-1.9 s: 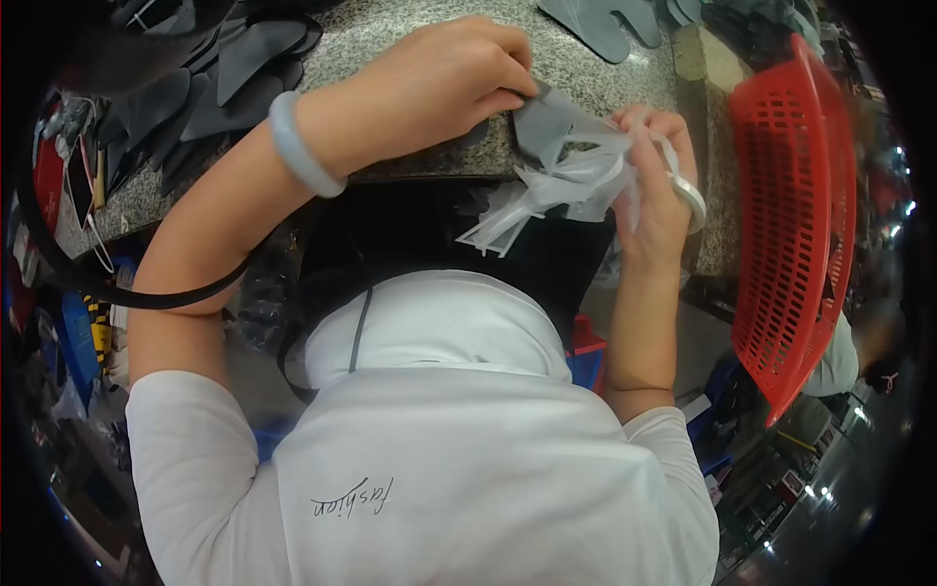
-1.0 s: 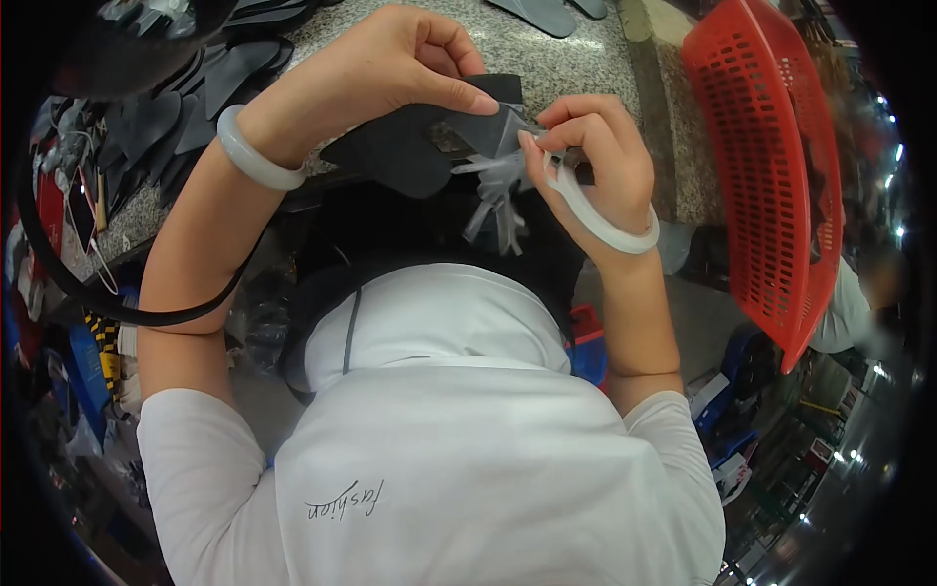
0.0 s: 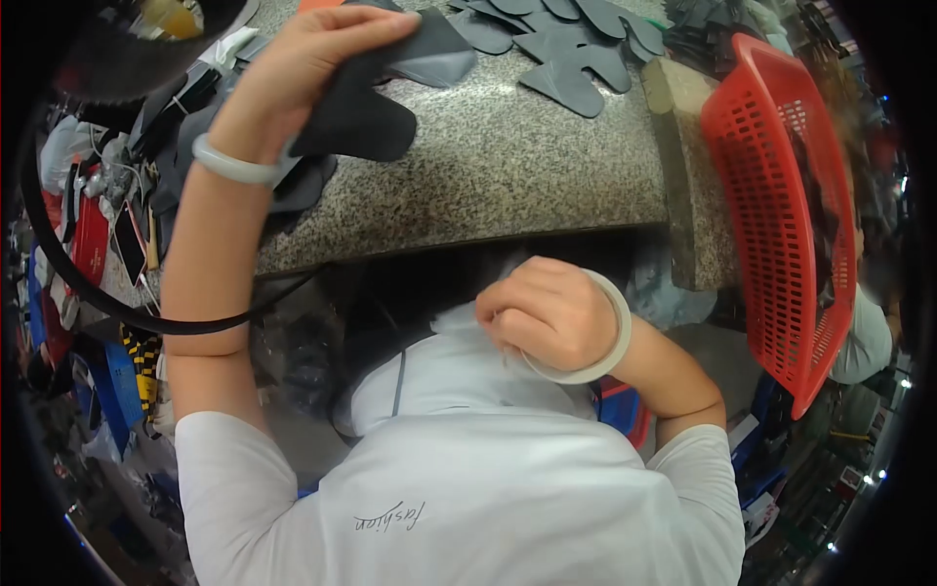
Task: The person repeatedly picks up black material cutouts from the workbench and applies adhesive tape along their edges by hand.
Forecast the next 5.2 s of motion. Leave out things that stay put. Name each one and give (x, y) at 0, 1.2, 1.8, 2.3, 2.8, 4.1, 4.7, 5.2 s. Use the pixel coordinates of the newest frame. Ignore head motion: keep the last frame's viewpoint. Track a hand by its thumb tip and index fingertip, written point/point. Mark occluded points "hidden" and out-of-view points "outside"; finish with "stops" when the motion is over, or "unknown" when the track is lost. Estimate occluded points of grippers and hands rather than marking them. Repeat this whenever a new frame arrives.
white tape roll: (583, 330) (632, 247) (627, 289) (630, 325) (637, 300) (644, 282) (617, 375) (617, 385)
bunch of translucent film scraps: (476, 322) (523, 237) (517, 243) (537, 256) (516, 281) (468, 301) (509, 343) (480, 363)
black material cutout: (384, 85) (464, 186) (320, 54) (320, 54) (320, 54) (320, 54) hidden hidden
black material cutout: (574, 70) (574, 70) (574, 70) (575, 97) (485, 151) (480, 222) (587, 261) (530, 279)
left hand: (397, 24)/(408, 33) (525, 114)/(520, 115) (483, 5)/(457, 11) (576, 112)/(563, 82) (475, 160)/(486, 127) (469, 244)/(502, 216) (523, 297)/(533, 286) (479, 281)/(480, 280)
right hand: (500, 327)/(517, 322) (538, 172)/(579, 182) (546, 245)/(575, 239) (573, 275)/(593, 275) (545, 262)/(564, 251) (527, 231)/(535, 172) (545, 310)/(543, 310) (532, 336)/(545, 343)

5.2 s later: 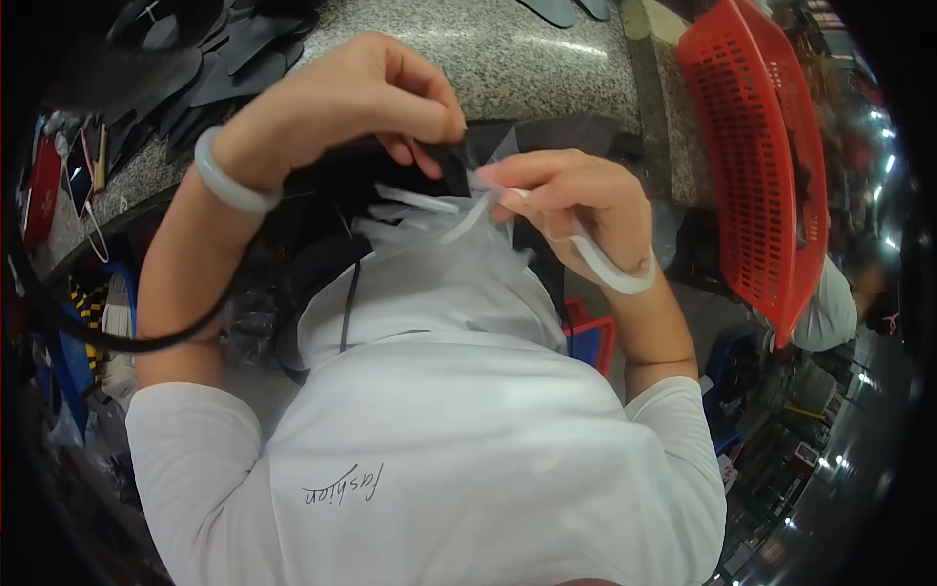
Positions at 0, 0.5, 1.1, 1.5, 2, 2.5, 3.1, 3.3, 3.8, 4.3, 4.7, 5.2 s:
white tape roll: (612, 261) (631, 164) (539, 112) (600, 116) (599, 127) (705, 183) (619, 208) (631, 220) (647, 127) (636, 119) (629, 83) (589, 146)
bunch of translucent film scraps: (447, 234) (502, 182) (426, 130) (454, 154) (485, 143) (600, 199) (505, 145) (513, 154) (533, 106) (497, 85) (472, 77) (473, 119)
black material cutout: (505, 146) (438, 56) (450, 74) (437, 97) (444, 99) outside outside outside outside outside outside hidden
black material cutout: (564, 7) (564, 7) (564, 7) (564, 7) (564, 7) (564, 7) outside outside (512, 7) (497, 5) (479, 15) (522, 50)
left hand: (451, 132)/(450, 140) (378, 37)/(378, 49) (436, 60)/(442, 38) (412, 56)/(416, 49) (459, 52)/(464, 46) outside outside (542, 13)/outside outside outside (448, 20)/outside (457, 48)/(473, 49)
right hand: (508, 206)/(526, 206) (531, 126)/(574, 115) (448, 78)/(477, 74) (524, 90)/(560, 90) (514, 105)/(555, 102) (672, 169)/(688, 177) (532, 162)/(551, 153) (552, 175)/(567, 167) (547, 74)/(558, 60) (523, 54)/(528, 28) (507, 55)/outside (503, 87)/(508, 67)

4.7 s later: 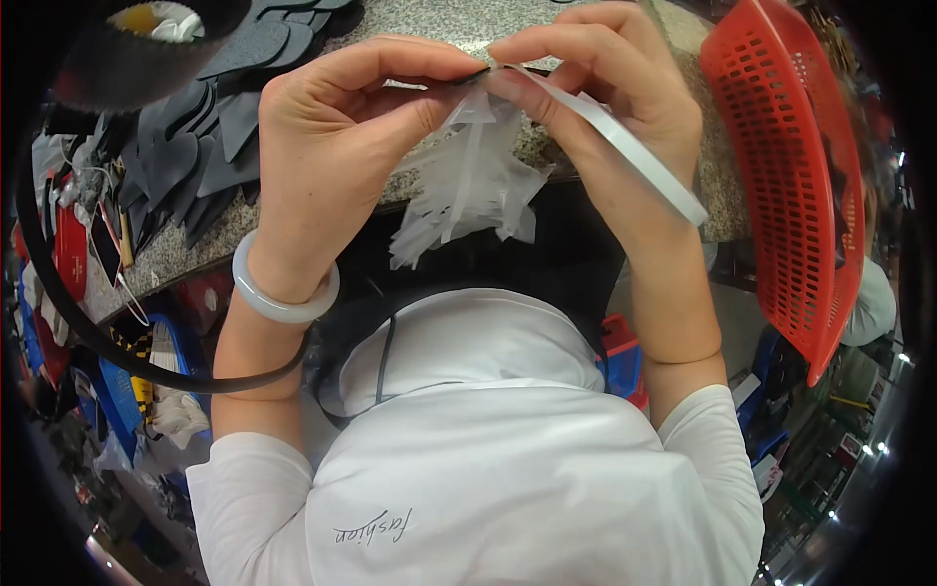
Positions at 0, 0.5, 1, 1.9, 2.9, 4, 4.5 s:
white tape roll: (647, 164) (606, 227) (596, 248) (625, 189) (629, 266) (634, 287) (616, 304)
bunch of translucent film scraps: (468, 179) (482, 204) (479, 237) (499, 210) (518, 218) (516, 264) (512, 242)
black material cutout: (471, 78) (535, 106) (531, 156) (493, 126) (515, 137) outside (277, 17)
left hand: (435, 98)/(460, 56) (451, 131)/(472, 120) (469, 171)/(475, 180) (432, 105)/(440, 107) (491, 121)/(513, 99) (251, 13)/outside outside
right hand: (507, 136)/outside (512, 157)/(512, 144) (509, 208)/(500, 196) (539, 145)/(570, 128) (565, 226)/(589, 219) (549, 272)/(566, 261) (536, 277)/(550, 268)

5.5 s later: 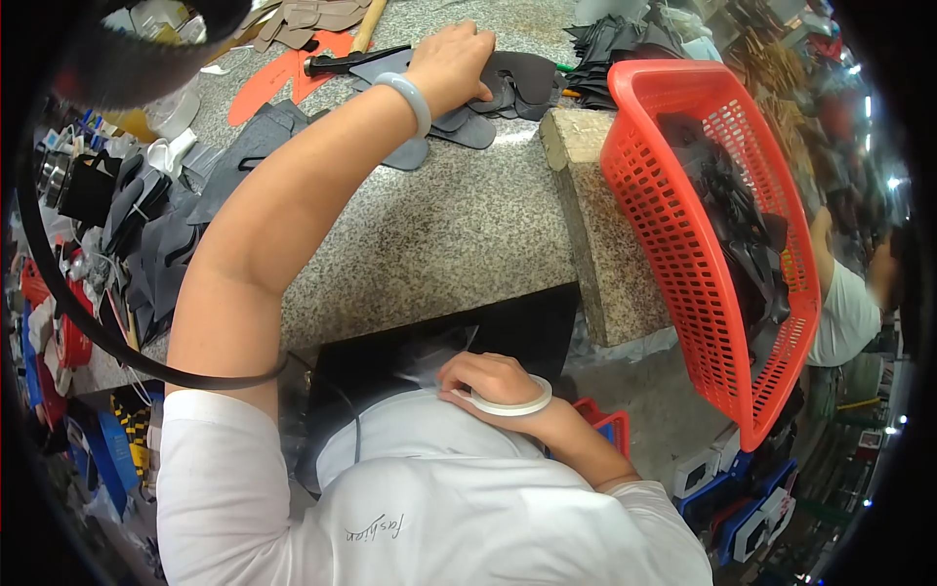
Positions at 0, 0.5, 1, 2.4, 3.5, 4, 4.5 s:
white tape roll: (509, 398) (515, 403) (499, 378) (503, 397) (552, 359) (608, 387) (538, 395)
bunch of translucent film scraps: (432, 359) (430, 372) (358, 363) (407, 380) (447, 344) (508, 378) (451, 364)
black material cutout: (515, 81) (384, 138) (357, 251) (425, 318) (417, 292) (404, 317) (235, 180)
left hand: (485, 89)/(484, 54) (384, 160)/(370, 150) (349, 238)/(352, 230) (395, 320)/(404, 322) (404, 270)/(428, 249) (381, 337)/(403, 302) (325, 181)/(307, 140)
right hand: (444, 395)/(455, 388) (453, 397)/(460, 394) (394, 333)/(386, 321) (430, 351)/(421, 349) (493, 325)/(509, 318) (559, 362)/(571, 361) (474, 379)/(489, 368)

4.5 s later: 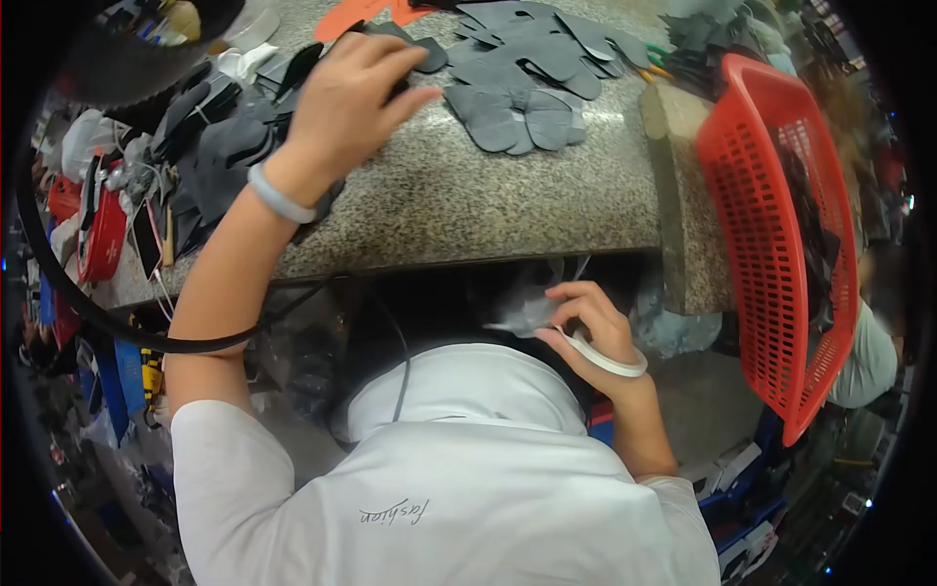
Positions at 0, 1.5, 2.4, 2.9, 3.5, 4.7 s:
white tape roll: (608, 356) (621, 335) (640, 314) (674, 285) (645, 360) (614, 345)
bunch of translucent film scraps: (524, 311) (538, 309) (521, 325) (582, 275) (536, 329) (512, 310)
black material cutout: (351, 62) (344, 114) hidden hidden hidden hidden
black material cutout: (512, 114) (576, 228) (528, 230) (471, 188) (456, 164) (481, 258)
left hand: (434, 95)/(421, 51) (530, 239)/(526, 249) (466, 212)/(456, 225) (421, 165)/(412, 159) (481, 152)/(471, 116) (511, 250)/(497, 258)
right hand: (545, 331)/(563, 320) (548, 270)/(554, 266) (581, 280)/(601, 268) (632, 232)/(641, 233) (589, 344)/(606, 335) (532, 271)/(544, 256)

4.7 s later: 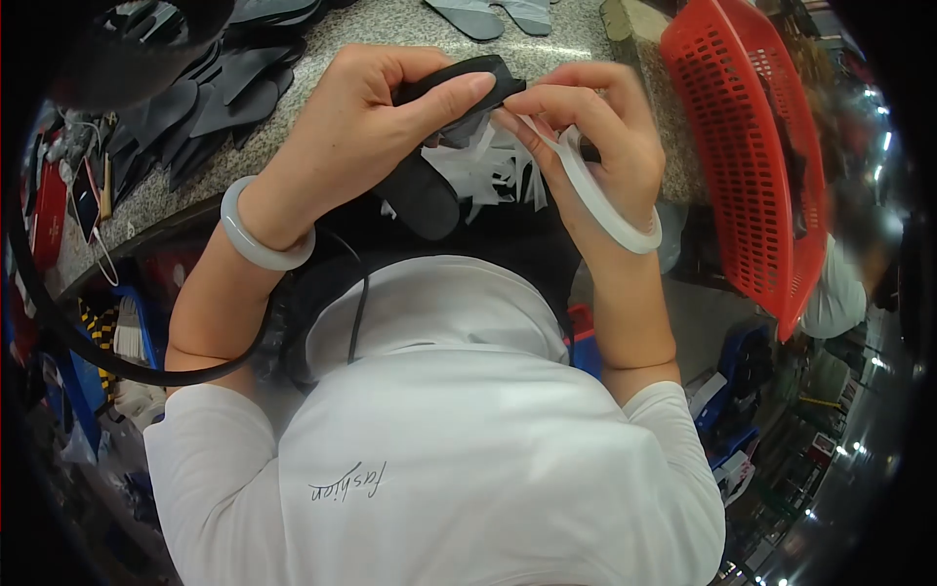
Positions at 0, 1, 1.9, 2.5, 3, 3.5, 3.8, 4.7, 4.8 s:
white tape roll: (609, 202) (593, 292) (548, 215) (575, 167) (571, 145) (548, 165) (584, 113) (539, 203) (538, 198)
bunch of translucent film scraps: (486, 168) (449, 265) (410, 158) (466, 145) (444, 125) (413, 159) (479, 131) (428, 173) (428, 173)
black material cutout: (444, 129) (412, 170) outside (271, 4) (271, 4) (271, 4) hidden hidden hidden
black material cutout: (493, 13) (493, 13) (493, 13) (485, 2) (472, 66) (433, 98) stops
left hand: (485, 93)/(465, 116) (435, 157)/(413, 174) outside (456, 19)/outside (454, 78)/(465, 56) (417, 111)/(452, 81) (434, 154)/(451, 146) (433, 123)/(456, 98) (434, 122)/(455, 100)
right hand: (506, 125)/(522, 102) (489, 196)/(520, 194) (453, 173)/(459, 156) (502, 128)/(518, 117) (475, 97)/(490, 79) (442, 109)/(453, 89) (482, 67)/(523, 13) (459, 122)/(463, 112) (461, 125)/(468, 114)

